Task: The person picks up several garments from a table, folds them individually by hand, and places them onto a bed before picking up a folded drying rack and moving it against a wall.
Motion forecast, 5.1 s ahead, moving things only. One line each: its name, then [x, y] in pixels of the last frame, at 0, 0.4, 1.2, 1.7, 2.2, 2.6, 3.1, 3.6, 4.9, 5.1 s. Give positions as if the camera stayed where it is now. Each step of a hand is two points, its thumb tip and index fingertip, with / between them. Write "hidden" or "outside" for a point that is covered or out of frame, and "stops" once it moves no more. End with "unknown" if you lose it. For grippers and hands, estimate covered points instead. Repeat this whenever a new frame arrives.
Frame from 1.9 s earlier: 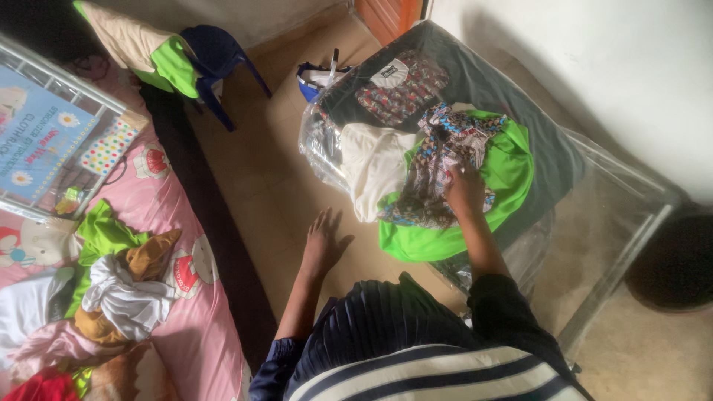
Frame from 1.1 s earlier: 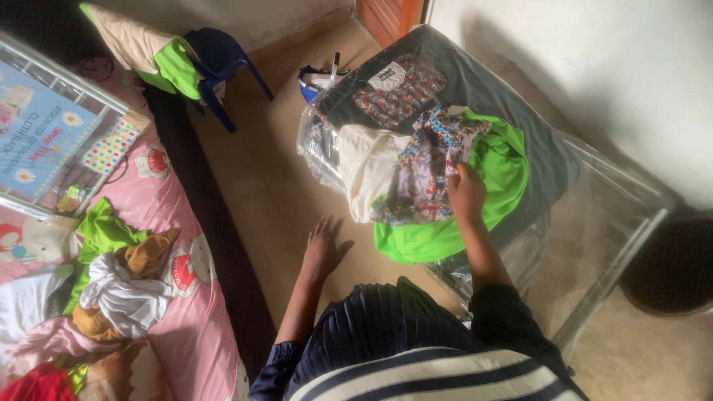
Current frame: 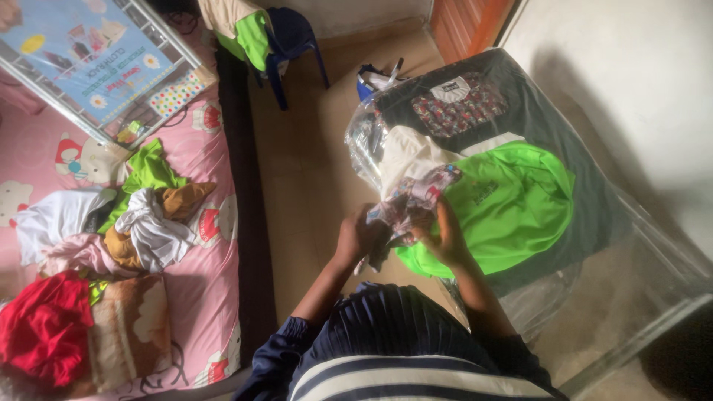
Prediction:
multicolored patterned garment: [405, 206] [391, 220] [387, 223] [365, 225] [336, 236] [296, 252] [255, 261] [224, 273] [178, 221] [183, 225]
left hand: [382, 220]/[376, 200] [389, 233]/[375, 197] [385, 262]/[339, 220] [361, 241]/[323, 218] [330, 245]/[330, 228] [290, 262]/[284, 243] [253, 278]/[230, 264] [243, 295]/[216, 267] [190, 226]/[161, 221] [194, 230]/[161, 231]
right hand: [416, 229]/[426, 194] [383, 242]/[388, 203] [402, 220]/[406, 193] [391, 221]/[381, 193] [361, 226]/[346, 215] [332, 247]/[320, 241] [280, 249]/[280, 233] [245, 273]/[241, 257] [224, 213]/[209, 203] [231, 210]/[216, 201]

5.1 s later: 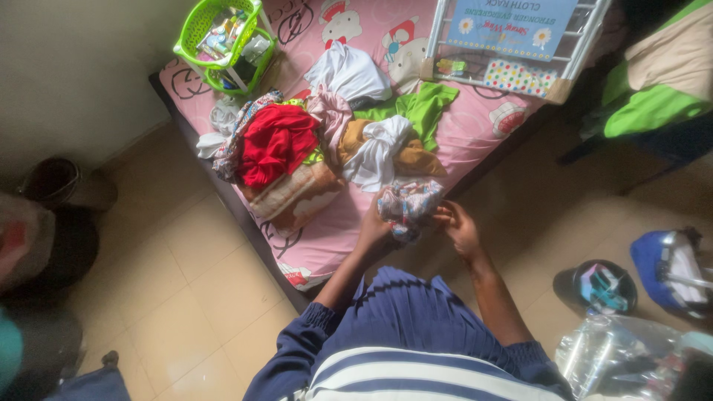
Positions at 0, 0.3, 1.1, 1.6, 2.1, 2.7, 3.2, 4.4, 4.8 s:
multicolored patterned garment: [408, 206] [380, 184] [357, 152] stops
left hand: [407, 217]/[390, 184] [380, 192]/[364, 174] [357, 185]/[353, 172] [370, 192]/[372, 179] [389, 194]/[395, 182] [403, 202]/[411, 191] [416, 207]/[425, 198] [487, 269]/[497, 259] [498, 298]/[508, 289]
right hand: [440, 223]/[439, 201] [438, 218]/[437, 200] [426, 220]/[427, 205] [424, 226]/[427, 212] [441, 236]/[446, 223] [448, 251]/[456, 238] [456, 260]/[465, 248] [523, 348]/[536, 338] [534, 387]/[545, 378]

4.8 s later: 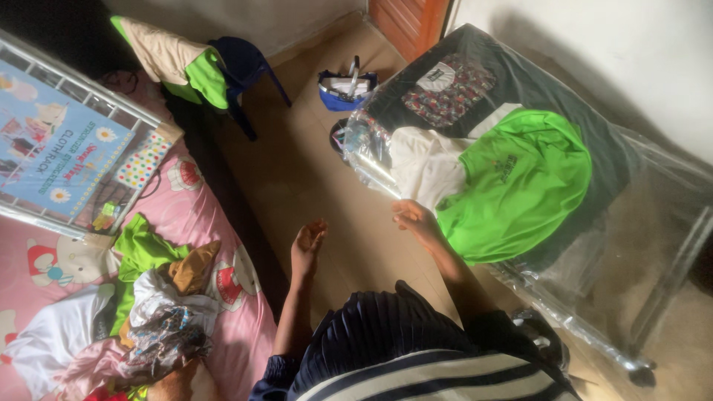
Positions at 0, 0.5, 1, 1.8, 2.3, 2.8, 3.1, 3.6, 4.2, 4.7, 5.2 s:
bright green T-shirt: [518, 187] [518, 187] [507, 182] [507, 182] [507, 178] [473, 173] [434, 186] [375, 202] [309, 235] [294, 259] [285, 294]
left hand: [323, 232]/[320, 220] [338, 233]/[336, 221] [347, 226]/[345, 215] [344, 222]/[342, 211] [348, 224]/[344, 211] [368, 218]/[355, 191] [382, 225]/[372, 197] [331, 214]/[325, 197] [294, 242]/[286, 235] [325, 270]/[301, 247] [300, 274]/[284, 263]
right hand: [397, 218]/[393, 207] [425, 210]/[425, 198] [451, 192]/[457, 181] [460, 189]/[466, 175] [481, 169]/[482, 164] [438, 166]/[442, 157] [389, 203]/[387, 200] [362, 237]/[356, 185] [374, 210]/[359, 200] [344, 236]/[322, 226] [303, 273]/[288, 267]

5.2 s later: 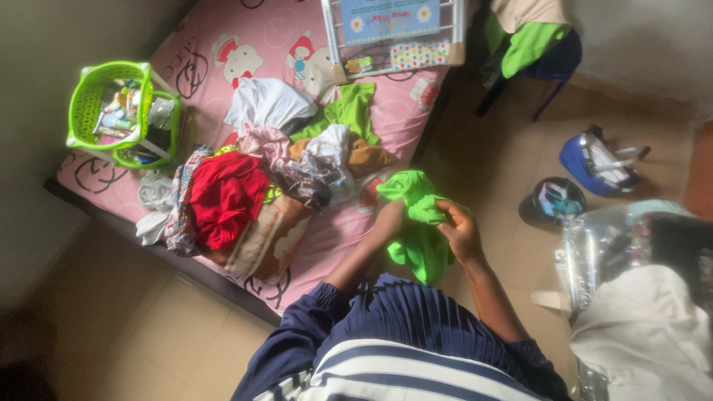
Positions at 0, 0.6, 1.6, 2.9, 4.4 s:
bright green T-shirt: [417, 221] [349, 170] [321, 164] stops
left hand: [420, 216]/[417, 197] [347, 173]/[339, 159] [371, 166]/[367, 152] [461, 191]/[465, 175] [545, 247]/[552, 232]
right hand: [438, 222]/[433, 206] [422, 200]/[420, 188] [458, 211]/[458, 200] [540, 251]/[541, 242] [618, 324]/[622, 319]

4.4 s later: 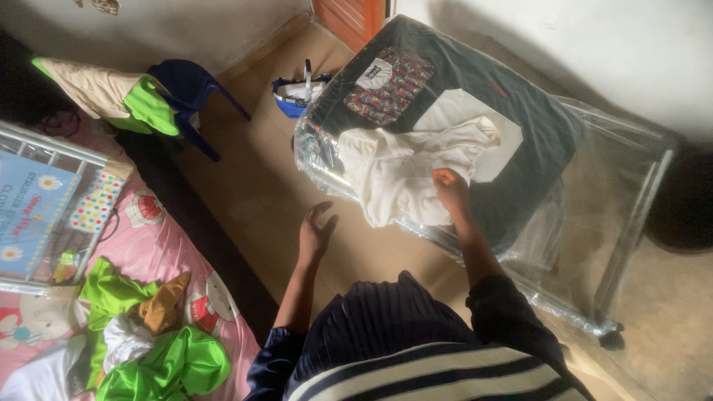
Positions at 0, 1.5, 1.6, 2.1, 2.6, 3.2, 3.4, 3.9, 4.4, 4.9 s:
cream white garment: [410, 173] [403, 171] [402, 172] [383, 174] [337, 198] [298, 240] [288, 255] [269, 283] [254, 301] [254, 301]
left hand: [336, 217]/[329, 203] [332, 217]/[327, 204] [331, 218]/[325, 205] [328, 221]/[322, 209] [319, 225]/[303, 208] [319, 270]/[276, 228] [315, 283]/[271, 237] [302, 302]/[258, 259] [283, 301]/[256, 276] [283, 301]/[253, 282]
right hand: [436, 181]/[435, 175] [409, 180]/[407, 171] [411, 185]/[408, 175] [397, 171]/[402, 154] [364, 186]/[369, 165] [326, 229]/[316, 209] [315, 243]/[302, 223] [295, 274]/[277, 253] [281, 296]/[260, 272] [276, 298]/[256, 277]

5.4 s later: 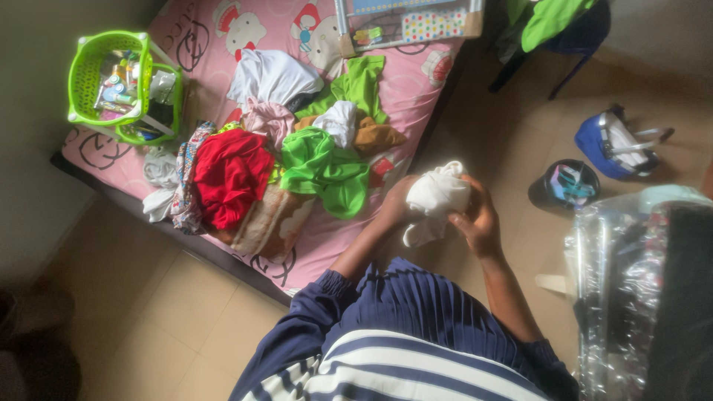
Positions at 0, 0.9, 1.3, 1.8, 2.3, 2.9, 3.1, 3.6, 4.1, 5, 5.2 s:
cream white garment: [437, 197] [335, 167] [305, 156] [313, 155] stops
left hand: [425, 211]/[426, 181] [335, 174]/[324, 159] [296, 156]/[269, 146] [327, 168]/[315, 150] [355, 166]/[350, 144] [403, 181]/[402, 159] [416, 186]/[416, 165] [442, 203]/[443, 181] [468, 218]/[470, 197] [486, 220]/[488, 201] [491, 210]/[493, 190]
right hand: [450, 215]/[463, 179] [416, 201]/[414, 186] [404, 198]/[402, 184] [414, 201]/[415, 187] [430, 201]/[432, 186] [474, 218]/[477, 205] [488, 225]/[491, 211] [511, 240]/[513, 227] [536, 255]/[537, 243] [560, 258]/[562, 246] [563, 251]/[566, 240]

